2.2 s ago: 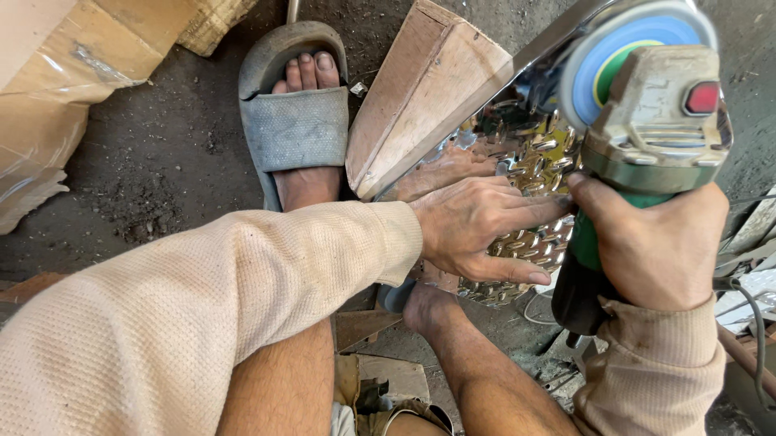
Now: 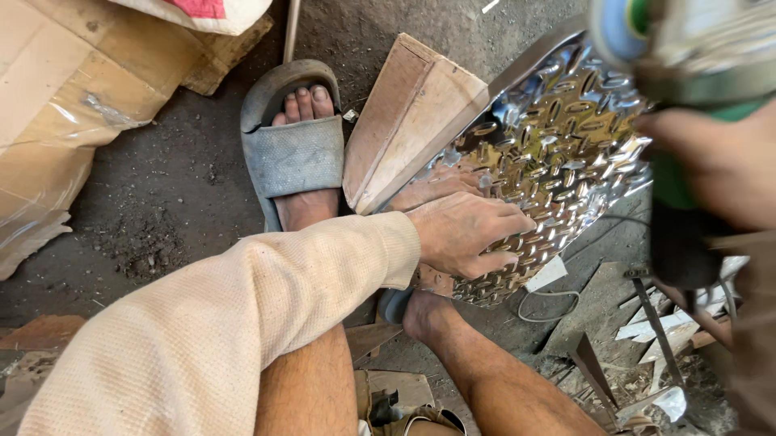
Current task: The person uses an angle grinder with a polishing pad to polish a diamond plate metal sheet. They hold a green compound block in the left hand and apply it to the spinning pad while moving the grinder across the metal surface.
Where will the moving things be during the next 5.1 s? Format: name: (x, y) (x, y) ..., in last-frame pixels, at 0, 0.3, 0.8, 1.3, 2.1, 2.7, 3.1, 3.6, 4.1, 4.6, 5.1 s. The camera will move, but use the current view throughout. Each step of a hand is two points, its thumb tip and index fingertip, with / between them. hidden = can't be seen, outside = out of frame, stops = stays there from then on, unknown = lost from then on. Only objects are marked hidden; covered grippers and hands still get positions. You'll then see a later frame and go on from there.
green angle grinder with blue polishing pad: (703, 91) (657, 124) (609, 138) (590, 148) (605, 135) (641, 135) (667, 153) (669, 168) (673, 265) (591, 366) (580, 371)
small green compound block: hidden hidden hidden hidden hidden (524, 225) (524, 225) (525, 225) (529, 228) (567, 256) (603, 284)
left hand: (512, 261)/(529, 231) (516, 260)/(530, 229) (510, 257)/(528, 228) (508, 257)/(530, 228) (508, 254)/(529, 231) (498, 246)/(518, 237) (502, 241)/(519, 235) (501, 241)/(526, 233) (509, 232)/(538, 230) (520, 234)/(538, 234) (619, 300)/(622, 281)
right hand: (612, 120)/(666, 47) (585, 125)/(666, 66) (563, 135)/(640, 101) (548, 148)/(622, 111) (547, 118)/(629, 85) (582, 130)/(644, 98) (612, 143)/(643, 133) (616, 153)/(639, 144) (636, 252)/(655, 244) (569, 352)/(568, 350) (557, 370)/(564, 351)

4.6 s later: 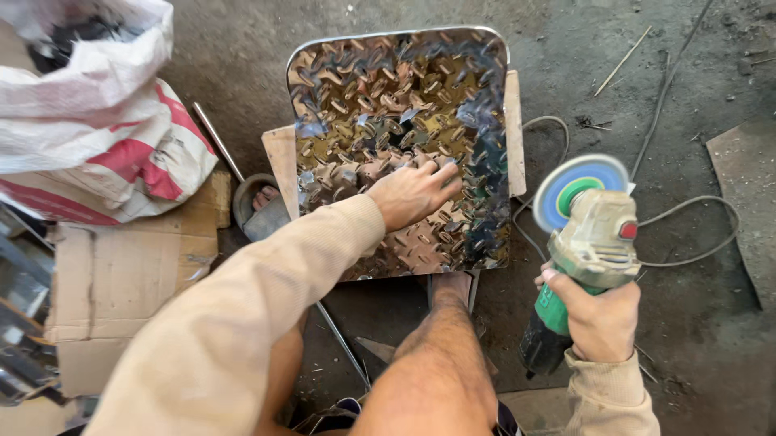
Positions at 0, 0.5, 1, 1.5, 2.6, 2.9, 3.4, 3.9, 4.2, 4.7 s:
green angle grinder with blue polishing pad: (588, 269) (591, 281) (588, 273) (590, 247) (509, 168) (503, 168) (508, 156) (524, 143) (516, 145) (528, 135)
small green compound block: (465, 179) (517, 180) (544, 191) (479, 166) (385, 153) (385, 153) (348, 179) stops
left hand: (435, 186)/(454, 176) (515, 188)/(522, 166) (548, 194)/(558, 173) (480, 174)/(489, 151) (507, 175)/(500, 211) (477, 173)/(458, 190) (359, 183)/(339, 177) stops
right hand: (547, 266)/(552, 264) (545, 291)/(558, 268) (538, 289)/(556, 262) (584, 264)/(552, 241) (484, 186)/(483, 173) (474, 184)/(475, 163) (483, 181)/(480, 150) (504, 173)/(499, 153) (495, 171)/(493, 147) (504, 166)/(508, 145)

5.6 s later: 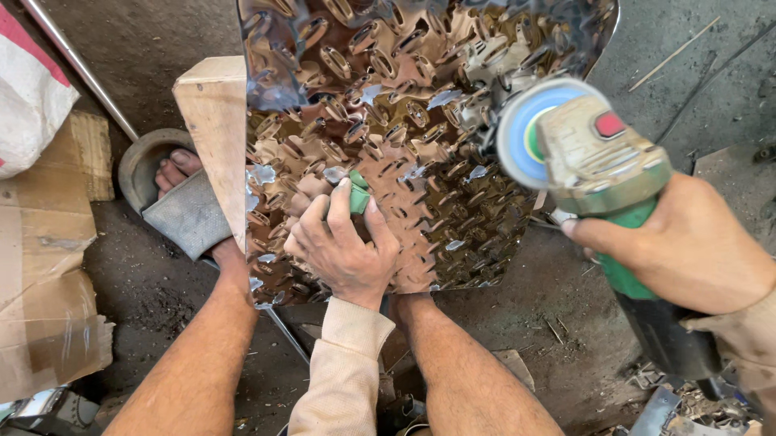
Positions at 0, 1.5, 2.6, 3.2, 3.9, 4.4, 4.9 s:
green angle grinder with blue polishing pad: (610, 191) (650, 174) (590, 218) (591, 209) (583, 193) (584, 189) (589, 169)
right hand: (575, 228)/(577, 218) (598, 202)/(596, 185) (551, 240)/(551, 228) (548, 232)/(547, 223) (541, 216)/(547, 203) (539, 211)/(543, 191) (541, 199)/(541, 189)

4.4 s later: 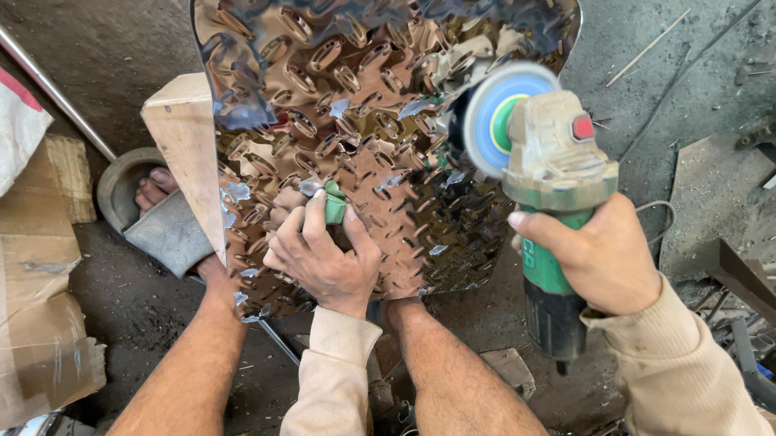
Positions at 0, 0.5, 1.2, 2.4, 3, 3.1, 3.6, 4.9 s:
green angle grinder with blue polishing pad: (558, 194) (560, 175) (576, 184) (579, 172) (560, 195) (556, 215) (567, 150) (573, 148)
right hand: (516, 218)/(519, 197) (516, 206)/(517, 195) (532, 211)/(536, 195) (535, 196)/(529, 192) (517, 220)/(520, 204) (511, 243)/(518, 221) (521, 174)/(521, 168) (527, 170)/(530, 139)

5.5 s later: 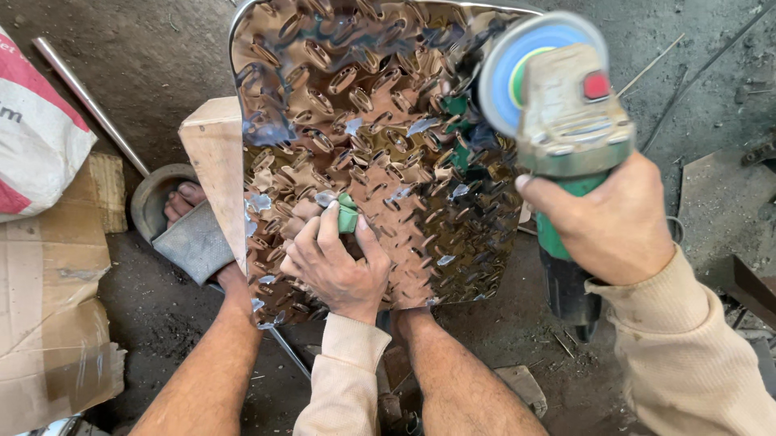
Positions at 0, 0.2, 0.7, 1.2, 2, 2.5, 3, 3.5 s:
green angle grinder with blue polishing pad: (572, 160) (571, 149) (588, 176) (601, 157) (557, 182) (581, 225) outside hidden
left hand: (358, 219)/(330, 210) (357, 218)/(330, 209) (357, 219)/(329, 209) (357, 218)/(329, 209) (354, 219)/(328, 208) (355, 216)/(327, 204) (362, 217)/(341, 190) unknown
right hand: (524, 178)/(533, 140) (516, 175)/(525, 129) (542, 191)/(545, 183) (557, 174)/(558, 169) (512, 198)/(520, 167) (541, 245)/(539, 245) (722, 434)/(735, 413) unknown

